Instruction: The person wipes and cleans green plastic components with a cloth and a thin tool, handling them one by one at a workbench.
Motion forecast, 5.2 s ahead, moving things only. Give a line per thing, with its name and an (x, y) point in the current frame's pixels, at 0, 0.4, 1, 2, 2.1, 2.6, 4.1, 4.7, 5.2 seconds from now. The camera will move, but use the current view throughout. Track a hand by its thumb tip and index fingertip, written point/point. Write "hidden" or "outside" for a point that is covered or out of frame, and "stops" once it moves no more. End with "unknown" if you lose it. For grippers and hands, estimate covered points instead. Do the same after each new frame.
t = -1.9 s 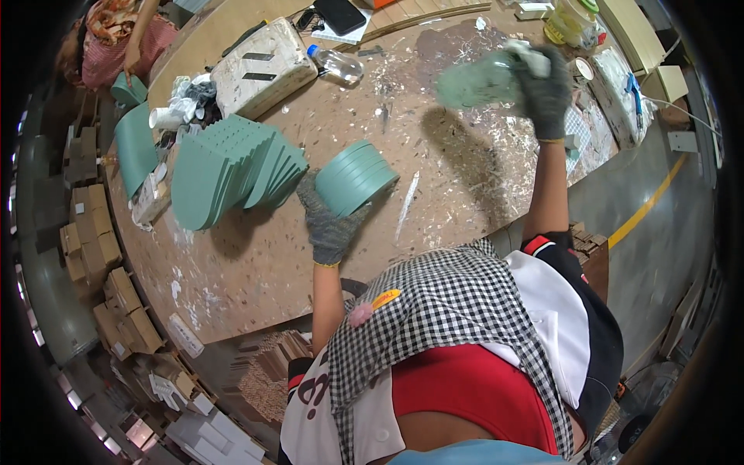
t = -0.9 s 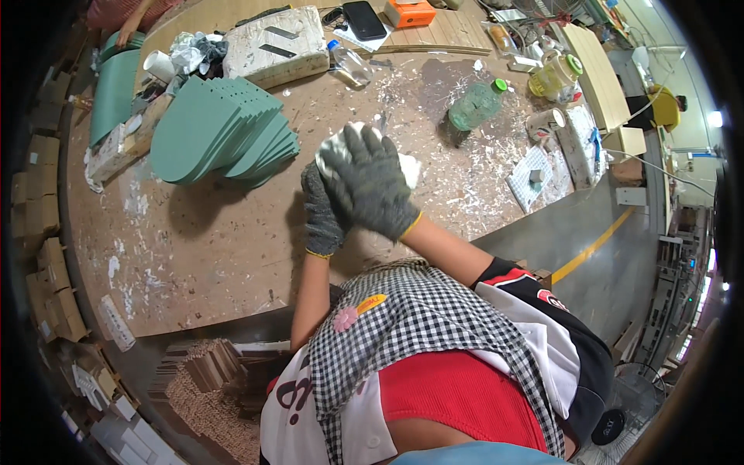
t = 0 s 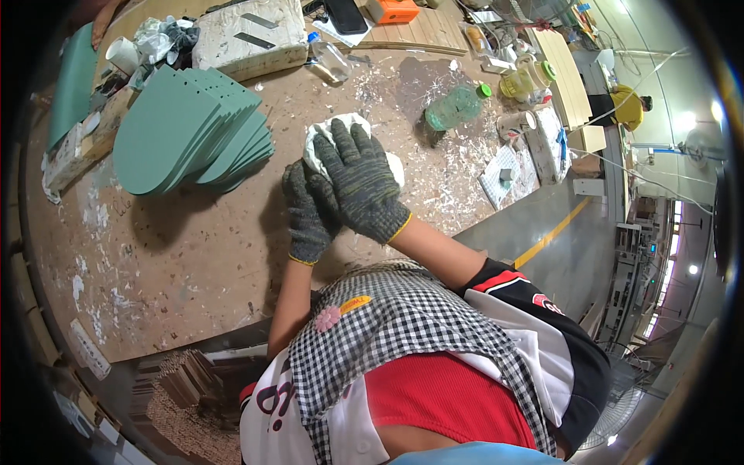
stack of green rounded plastic panels: hidden (331, 181) (338, 170) (316, 186) (333, 173) (319, 185) (335, 182) (348, 172) (348, 170)
white cleaning cloth: (346, 144) (350, 127) (388, 166) (366, 144) (386, 197) (372, 127) (372, 130) (428, 122) (428, 122)
thin metal scraper blade: (253, 41) (253, 41) (253, 41) (253, 41) (253, 41) (253, 41) (253, 41) (253, 41) (315, 43)
left hand: (350, 197)/(309, 159) (355, 201)/(311, 159) (345, 207)/(305, 155) (335, 206)/(300, 154) (337, 208)/(301, 152) (344, 199)/(298, 149) (353, 201)/(320, 151) (357, 195)/(325, 151) (359, 193)/(326, 147)
right hand: (321, 176)/(325, 135) (341, 148)/(349, 124) (399, 140)/(397, 141) (360, 203)/(360, 165) (374, 189)/(375, 164) (354, 186)/(358, 155) (363, 161)/(353, 142) (304, 61)/(302, 52) (332, 52)/(334, 37)

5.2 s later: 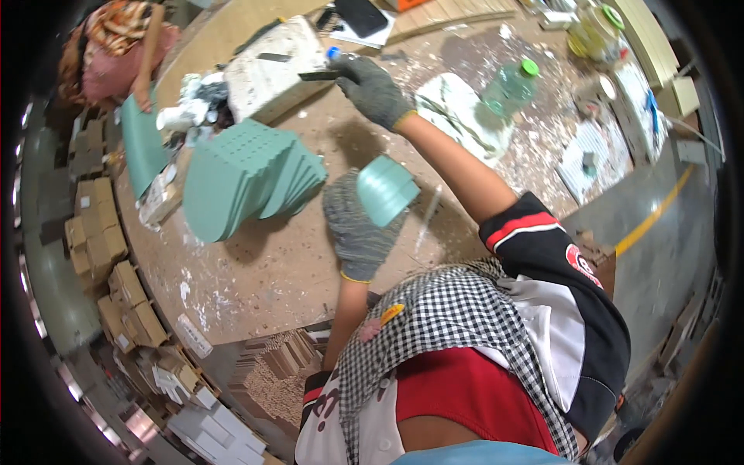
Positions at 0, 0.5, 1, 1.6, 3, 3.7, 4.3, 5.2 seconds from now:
thin metal scraper blade: (319, 76) (411, 179) (407, 183) (406, 181) (409, 189) (411, 191) (418, 185) (410, 190)
left hand: (403, 210)/(357, 175) (396, 213)/(350, 178) (388, 218)/(344, 183) (389, 218)/(339, 184) (397, 213)/(349, 178) (398, 212)/(353, 177) (399, 213)/(353, 177) (393, 217)/(348, 180)
right hand: (340, 77)/(337, 61) (429, 192)/(421, 182) (422, 200)/(410, 177) (418, 200)/(405, 180) (423, 204)/(411, 184) (425, 208)/(414, 185) (427, 205)/(419, 182) (426, 206)/(415, 190)

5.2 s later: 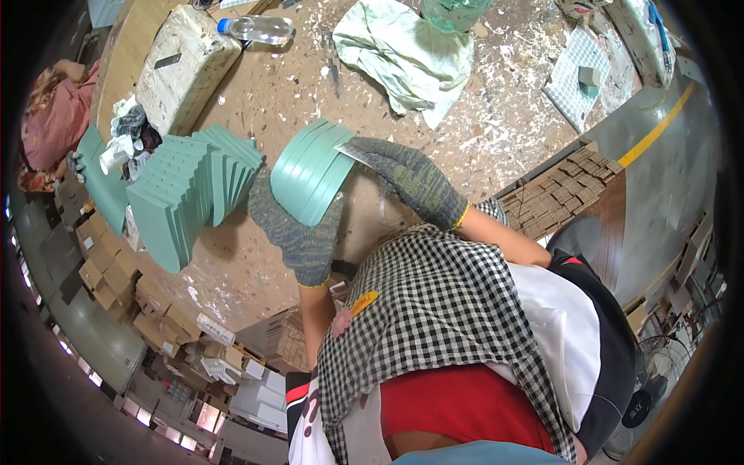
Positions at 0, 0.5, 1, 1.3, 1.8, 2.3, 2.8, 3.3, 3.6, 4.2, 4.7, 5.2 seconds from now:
stack of green rounded plastic panels: (312, 172) (312, 171) (312, 170) (312, 170) (324, 177) (323, 179) (322, 177) (321, 175) (332, 181) (326, 191) stops
thin metal scraper blade: (355, 153) (358, 151) (352, 162) (342, 176) (355, 137) (360, 154) (358, 152) (354, 144) (369, 125) (333, 171) (336, 175) (337, 166)
right hand: (379, 167)/(364, 148) (374, 166)/(355, 148) (369, 175)/(349, 155) (361, 180)/(342, 158) (373, 149)/(356, 147) (375, 160)/(358, 149) (373, 155)/(352, 148) (370, 143)/(354, 146) (385, 123)/(372, 118) (355, 169)/(346, 156) stops

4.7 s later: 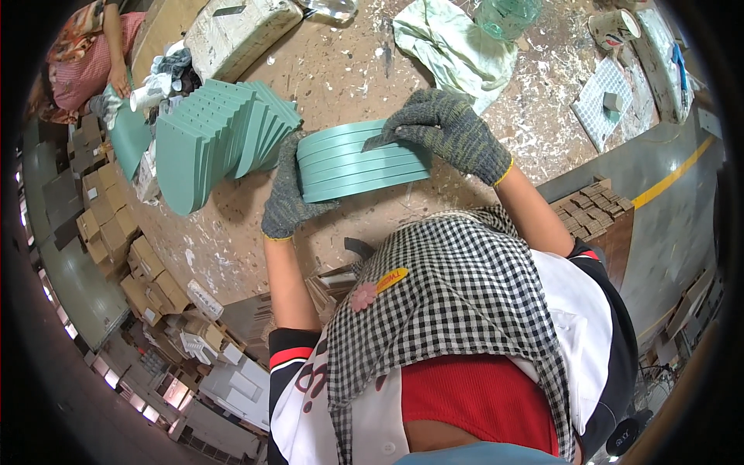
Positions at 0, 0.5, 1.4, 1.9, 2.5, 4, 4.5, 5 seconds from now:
stack of green rounded plastic panels: (363, 160) (362, 158) (369, 169) (349, 188) (357, 181) (381, 165) stops
thin metal scraper blade: (379, 141) (382, 133) (402, 168) (376, 179) (360, 185) (382, 205) (386, 195) (387, 196)
left hand: (344, 204)/(303, 136) (344, 207)/(300, 132) (372, 217)/(316, 175) (367, 230)/(311, 212) (380, 216)/(325, 201) (396, 195)/(348, 182) stops
right hand: (397, 137)/(390, 124) (400, 134)/(392, 124) (420, 175)/(416, 163) (390, 194)/(380, 171) (380, 200)/(363, 181) (407, 218)/(384, 207) (407, 213)/(391, 196) (408, 213)/(388, 200)

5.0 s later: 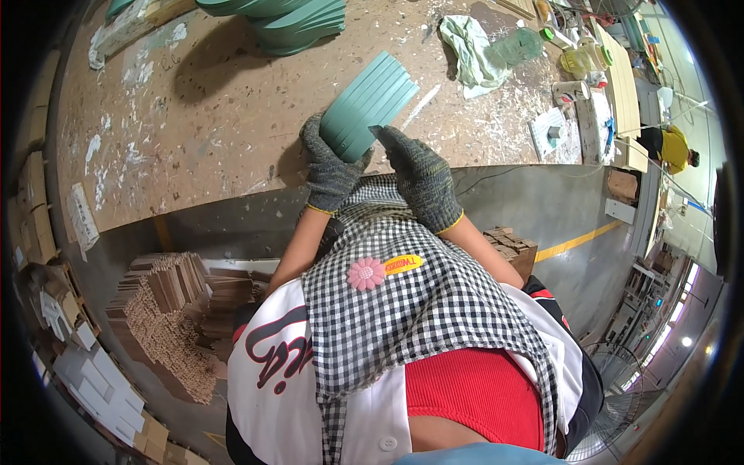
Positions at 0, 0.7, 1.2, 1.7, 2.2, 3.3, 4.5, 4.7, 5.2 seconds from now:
stack of green rounded plastic panels: (367, 106) (370, 107) (372, 107) (373, 106) (372, 107) (374, 107) (380, 92) (374, 97) (386, 100)
thin metal scraper blade: (378, 131) (377, 133) (377, 137) (376, 138) (381, 132) (365, 148) (420, 76) (401, 67) (452, 64)
left hand: (368, 149)/(322, 115) (373, 150)/(326, 115) (374, 149)/(327, 115) (376, 148)/(330, 116) (375, 147)/(331, 117) (378, 153)/(329, 114) (382, 175)/(372, 149) (346, 131)/(342, 69) (370, 132)/(355, 72)
right hand: (393, 160)/(380, 135) (392, 159)/(381, 137) (395, 161)/(384, 136) (395, 162)/(383, 138) (395, 158)/(386, 131) (395, 165)/(381, 140) (387, 138)/(422, 88) (404, 132)/(409, 76) (438, 77)/(440, 64)

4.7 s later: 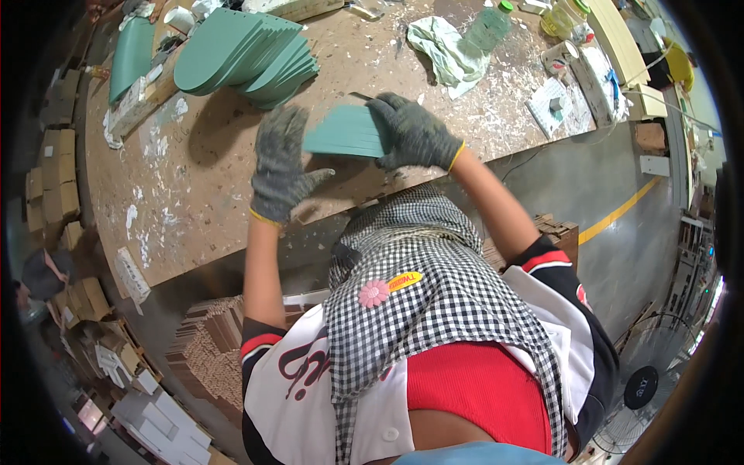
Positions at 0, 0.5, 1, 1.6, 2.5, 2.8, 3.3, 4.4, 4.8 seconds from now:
stack of green rounded plastic panels: (346, 131) (361, 129) (368, 135) (355, 129) (344, 135) stops
thin metal scraper blade: (362, 96) (417, 72) (391, 70) (401, 138) (394, 138) (400, 138) (394, 133) (387, 139) (379, 142)
left hand: (332, 168)/(308, 118) (351, 165)/(326, 113) (369, 165)/(331, 124) (354, 170)/(324, 115) (348, 175)/(313, 121) stops
right hand: (383, 155)/(372, 102) (406, 90)/(405, 77) (392, 89)/(387, 79) (414, 150)/(405, 133) (408, 150)/(397, 137) (410, 149)/(400, 136) (409, 147)/(399, 132) (397, 155)/(388, 137) (390, 160)/(379, 137)

